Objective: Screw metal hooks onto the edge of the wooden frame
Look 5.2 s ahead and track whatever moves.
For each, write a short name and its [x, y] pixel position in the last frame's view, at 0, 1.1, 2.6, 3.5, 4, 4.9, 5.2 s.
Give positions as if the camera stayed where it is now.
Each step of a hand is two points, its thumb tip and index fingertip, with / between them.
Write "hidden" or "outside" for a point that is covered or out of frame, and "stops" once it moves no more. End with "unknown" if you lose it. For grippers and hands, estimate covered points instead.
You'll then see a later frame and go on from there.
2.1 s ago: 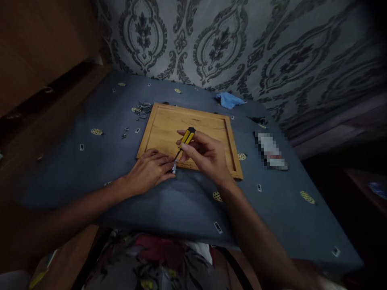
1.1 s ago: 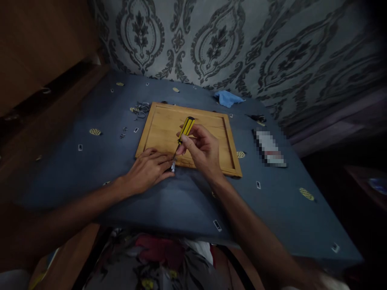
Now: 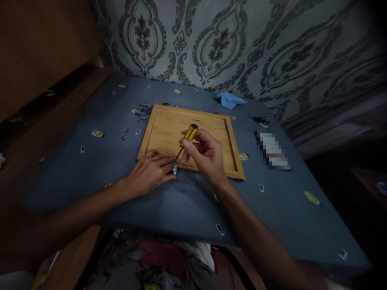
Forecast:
yellow and black screwdriver: [187, 139] [198, 137] [194, 144] [187, 143] [189, 142] [192, 145] [201, 140]
right hand: [180, 141]/[186, 142] [192, 133]/[198, 138] [185, 141]/[195, 149] [179, 146]/[180, 142] [177, 146]/[183, 140] [182, 141]/[194, 146] [191, 134]/[205, 143]

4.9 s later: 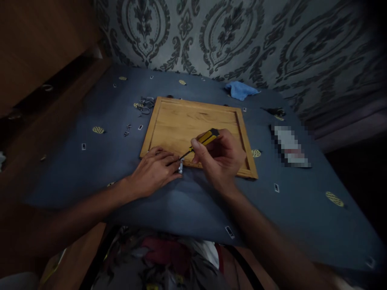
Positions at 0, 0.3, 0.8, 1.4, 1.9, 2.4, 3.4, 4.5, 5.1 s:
yellow and black screwdriver: [201, 143] [211, 137] [202, 140] [199, 139] [199, 141] [198, 142] [186, 132] [200, 136] [199, 142]
right hand: [190, 139]/[203, 143] [200, 130]/[216, 140] [188, 137]/[205, 143] [187, 140]/[192, 141] [185, 140]/[197, 146] [184, 142]/[194, 146] [174, 133]/[182, 132] [187, 136]/[202, 142] [187, 149]/[195, 147]

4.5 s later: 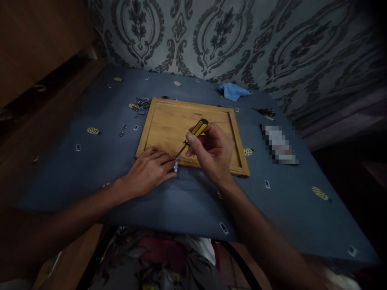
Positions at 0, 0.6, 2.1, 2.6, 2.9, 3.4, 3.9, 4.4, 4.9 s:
yellow and black screwdriver: [193, 135] [192, 140] [196, 136] [193, 138] [191, 140] [189, 140] [180, 131] [188, 140] [179, 126]
right hand: [181, 135]/[195, 140] [180, 148]/[189, 146] [183, 135]/[201, 143] [181, 137]/[197, 144] [177, 143]/[186, 140] [175, 145]/[183, 147] [168, 131]/[181, 140] [179, 141]/[188, 149] [170, 124]/[182, 135]

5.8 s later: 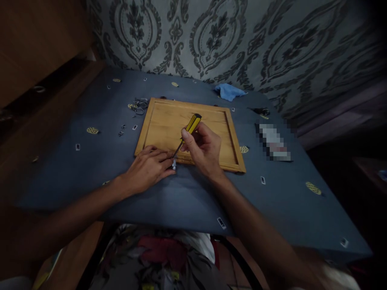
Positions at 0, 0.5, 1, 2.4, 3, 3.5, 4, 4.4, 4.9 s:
right hand: [180, 130]/[188, 140] [174, 135]/[185, 141] [174, 144]/[174, 141] [174, 133]/[188, 141] [172, 141]/[180, 139] [175, 145]/[184, 144] [177, 144]/[184, 144] [176, 144]/[181, 144] [170, 137]/[180, 142]

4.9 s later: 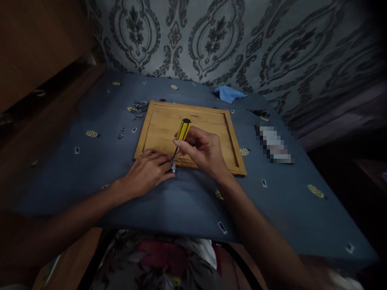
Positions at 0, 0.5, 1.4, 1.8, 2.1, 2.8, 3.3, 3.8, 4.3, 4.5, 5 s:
right hand: [169, 140]/[179, 145] [174, 136]/[183, 141] [172, 141]/[186, 145] [177, 151]/[174, 141] [174, 149]/[179, 146] [172, 146]/[181, 146] [172, 143]/[181, 144] [170, 145]/[179, 146] [174, 144]/[182, 144] [172, 144]/[181, 146] [170, 145]/[181, 146]

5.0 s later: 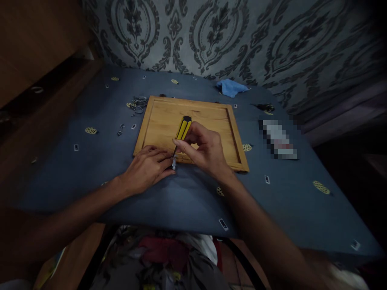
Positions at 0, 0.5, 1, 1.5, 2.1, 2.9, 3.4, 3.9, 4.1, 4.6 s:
yellow and black screwdriver: [182, 134] [183, 133] [183, 134] [185, 137] [197, 128] [186, 133] [188, 133] [185, 134] stops
right hand: [169, 141]/[181, 142] [171, 138]/[185, 143] [171, 138]/[186, 145] [173, 139]/[187, 147] [181, 130]/[198, 139] [172, 136]/[187, 141] [177, 144]/[175, 139] [171, 142]/[183, 146] [170, 141]/[182, 144] [168, 144]/[181, 145]

